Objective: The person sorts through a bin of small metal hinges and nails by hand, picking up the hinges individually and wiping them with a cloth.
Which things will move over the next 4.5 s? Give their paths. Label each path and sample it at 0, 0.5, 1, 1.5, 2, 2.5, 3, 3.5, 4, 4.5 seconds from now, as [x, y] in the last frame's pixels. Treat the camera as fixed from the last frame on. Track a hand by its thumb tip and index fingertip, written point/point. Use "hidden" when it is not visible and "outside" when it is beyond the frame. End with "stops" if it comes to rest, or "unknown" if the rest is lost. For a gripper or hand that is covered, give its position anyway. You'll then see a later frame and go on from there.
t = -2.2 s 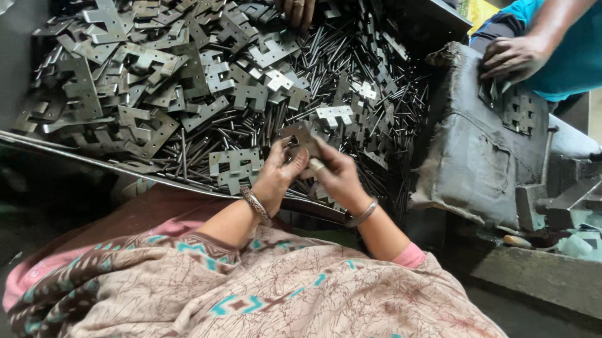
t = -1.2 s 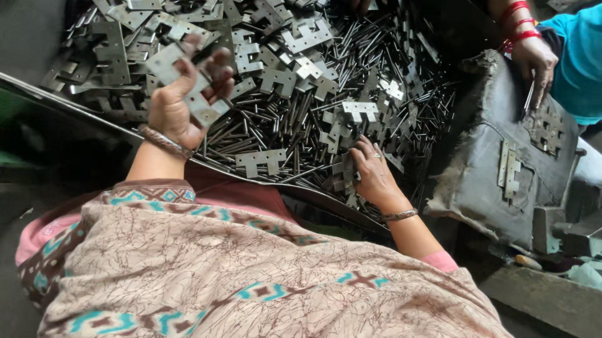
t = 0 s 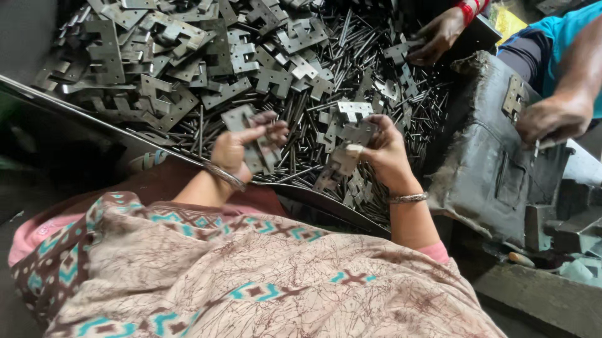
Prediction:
steel hinge leaf: [249, 139] [308, 130] [506, 155] [513, 169] [513, 169] hidden hidden hidden hidden hidden
steel hinge leaf: [350, 146] [314, 135] [506, 155] [513, 169] [513, 169] hidden hidden hidden hidden hidden
steel hinge leaf: [262, 163] [262, 163] [262, 163] [262, 163] [336, 133] [348, 135] [309, 142] [523, 172] [514, 176] [514, 176]
steel hinge leaf: hidden hidden hidden [235, 86] [243, 114] [195, 106] [298, 126] [523, 172] [514, 176] [514, 176]
steel hinge leaf: hidden hidden hidden hidden hidden hidden [226, 95] [251, 91] [237, 75] [285, 111]
shiny steel hinge leaf: [355, 111] [355, 111] [355, 111] [355, 111] [355, 111] [355, 111] [355, 111] [355, 111] [360, 109] [381, 125]
left hand: [260, 130]/[269, 116] [303, 128]/[301, 124] [228, 98]/[229, 95] [246, 97]/[246, 92] [245, 124]/[236, 115] [212, 87]/[220, 87] [298, 120]/[303, 119] [246, 103]/[239, 90] [264, 82]/[272, 71] [276, 114]/[278, 111]
right hand: [351, 144]/[358, 124] [324, 150]/[321, 120] [503, 172]/[520, 153] [290, 171]/[275, 137] [344, 151]/[338, 137] [353, 137]/[348, 128] [311, 156]/[309, 128] [509, 183]/[532, 170] [354, 124]/[355, 101] [393, 129]/[396, 118]

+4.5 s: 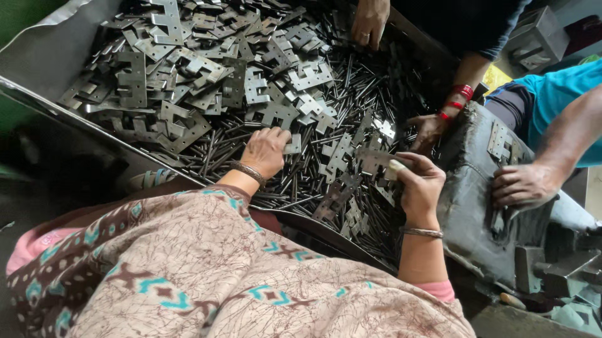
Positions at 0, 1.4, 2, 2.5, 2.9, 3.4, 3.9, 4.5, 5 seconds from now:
steel hinge leaf: [290, 144] [503, 207] [503, 207] [503, 207] [503, 207] [503, 207] [503, 207] hidden hidden
shiny steel hinge leaf: [378, 161] [503, 207] [503, 207] [503, 207] [503, 207] [503, 207] [503, 207] hidden hidden
steel hinge leaf: hidden [278, 130] [283, 104] [251, 109] [297, 162] [506, 212] [514, 227] stops
steel hinge leaf: hidden hidden [370, 157] [409, 167] [319, 159] [506, 212] [514, 227] stops
steel hinge leaf: hidden hidden [262, 152] [262, 152] [262, 152] [284, 149] [305, 146] [303, 136] [304, 159]
steel hinge leaf: hidden hidden hidden hidden hidden hidden [386, 163] [357, 168] [324, 148]
left hand: [280, 145]/[283, 142] [290, 153]/[294, 149] [285, 122]/[285, 106] [259, 116]/[258, 115] [281, 137]/[299, 140] [267, 149]/[286, 119] [292, 142]/[289, 131] [298, 146]/[294, 135] [305, 132]/[313, 134]
right hand: [389, 165]/[393, 155] [349, 144]/[375, 137] [366, 158]/[368, 143] [413, 154]/[417, 147] [318, 169]/[328, 129] [509, 200]/[516, 191] [386, 170]/[401, 159] [359, 176]/[363, 162] [332, 164]/[338, 139]

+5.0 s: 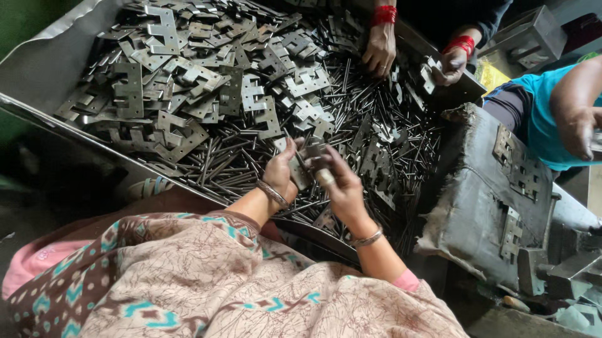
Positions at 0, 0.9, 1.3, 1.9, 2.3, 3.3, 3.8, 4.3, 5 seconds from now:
steel hinge leaf: [297, 167] [484, 202] [484, 202] [484, 202] [484, 202] hidden hidden hidden hidden
steel hinge leaf: [316, 158] [484, 202] [484, 202] [484, 202] [484, 202] hidden hidden hidden hidden
steel hinge leaf: [268, 117] [306, 158] [216, 115] [285, 166] [235, 146] [515, 182] [484, 208] [484, 208] hidden
steel hinge leaf: hidden [375, 155] [375, 158] [347, 169] [393, 167] [516, 182] [484, 208] [484, 208] hidden
steel hinge leaf: hidden hidden hidden hidden hidden hidden [270, 172] [230, 123] [290, 191]
rusty hinge leaf: hidden [334, 210] [334, 210] [334, 210] [334, 210] [334, 210] [342, 213] [350, 216] [356, 201]
left hand: [297, 141]/[306, 142] [291, 138]/[292, 133] [243, 130]/[245, 97] [278, 159]/[279, 156] [252, 130]/[258, 127] unknown
right hand: [325, 172]/[330, 147] [368, 168]/[381, 156] [373, 159]/[378, 155] [356, 158]/[359, 156] [401, 157]/[399, 148] [494, 199]/[517, 176] [349, 215]/[336, 189] [355, 217]/[350, 204] [360, 214]/[357, 197]

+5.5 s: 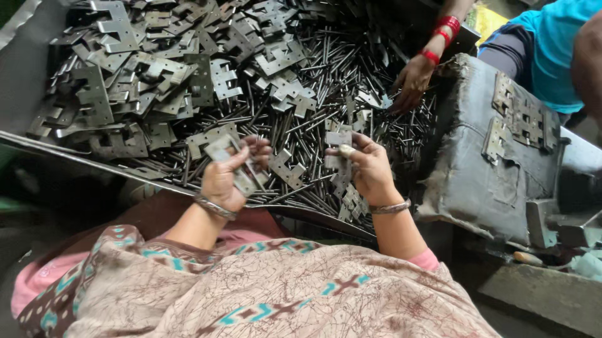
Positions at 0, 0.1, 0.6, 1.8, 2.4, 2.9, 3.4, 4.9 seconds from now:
steel hinge leaf: [235, 164] [270, 166] [435, 124] [497, 163] stops
rusty hinge leaf: [338, 150] [324, 154] [434, 124] [497, 163] stops
steel hinge leaf: [209, 140] [209, 140] [230, 133] [264, 175] [263, 154] [348, 157] [541, 159] [508, 161]
steel hinge leaf: hidden hidden hidden [374, 167] [275, 161] [345, 157] [536, 160] [508, 161]
left hand: [243, 146]/[252, 138] [265, 144]/[281, 140] [237, 162]/[223, 127] [258, 184]/[262, 180] [276, 136]/[288, 134] [151, 116]/[98, 84] [181, 145]/[165, 128] [228, 169]/[230, 165]
right hand: [347, 145]/[342, 132] [329, 156]/[330, 134] [437, 141]/[449, 115] [379, 154]/[380, 146] [288, 171]/[285, 135] [356, 168]/[348, 148] [527, 142]/[553, 123] [366, 167]/[354, 145]

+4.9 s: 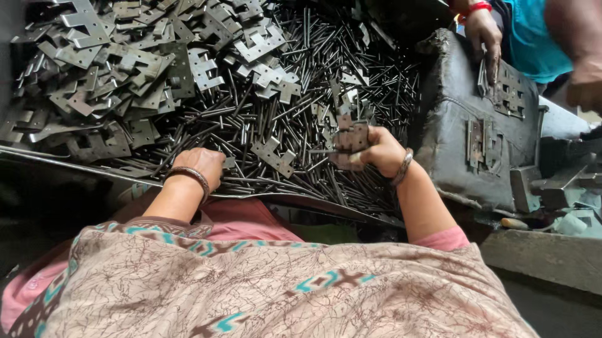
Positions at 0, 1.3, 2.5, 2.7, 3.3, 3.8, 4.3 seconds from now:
steel hinge: [350, 143] [256, 144] [490, 146] [490, 146] [490, 146] hidden hidden
steel hinge leaf: hidden hidden [228, 125] [138, 93] [220, 127] [230, 143] [305, 140]
steel hinge leaf: hidden hidden [306, 118] [299, 121] [349, 132] [307, 112] [307, 140]
left hand: [215, 171]/[217, 166] [230, 123]/[216, 109] [199, 126]/[193, 119] [164, 113]/[144, 76] [212, 127]/[213, 125] [231, 123]/[243, 114] [198, 99]/[162, 80]
right hand: [354, 161]/[342, 140] [290, 149]/[281, 130] [419, 133]/[431, 111] [305, 147]/[308, 119] [354, 130]/[347, 127] [312, 124]/[314, 99] [321, 147]/[317, 123]

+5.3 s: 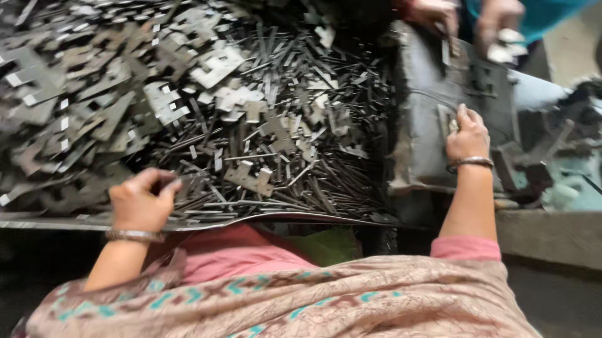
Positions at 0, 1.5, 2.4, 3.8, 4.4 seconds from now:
steel hinge leaf: [450, 122] [478, 157] hidden hidden hidden
steel hinge leaf: [450, 122] [478, 157] hidden hidden hidden
steel hinge leaf: [169, 183] [188, 181] [390, 125] [483, 145] hidden
steel hinge leaf: [249, 177] [269, 153] [389, 125] [483, 145] hidden
steel hinge leaf: hidden hidden [298, 135] [309, 131] [283, 152]
steel hinge leaf: hidden hidden [170, 99] [232, 149] [286, 150]
left hand: [175, 182]/[172, 178] [207, 165]/[211, 153] [187, 133]/[184, 119] [245, 154]/[247, 148] [202, 142]/[156, 112]
right hand: [453, 125]/[459, 107] [278, 160]/[272, 124] [409, 132]/[404, 116] [312, 136]/[309, 121] [293, 154]/[286, 129]

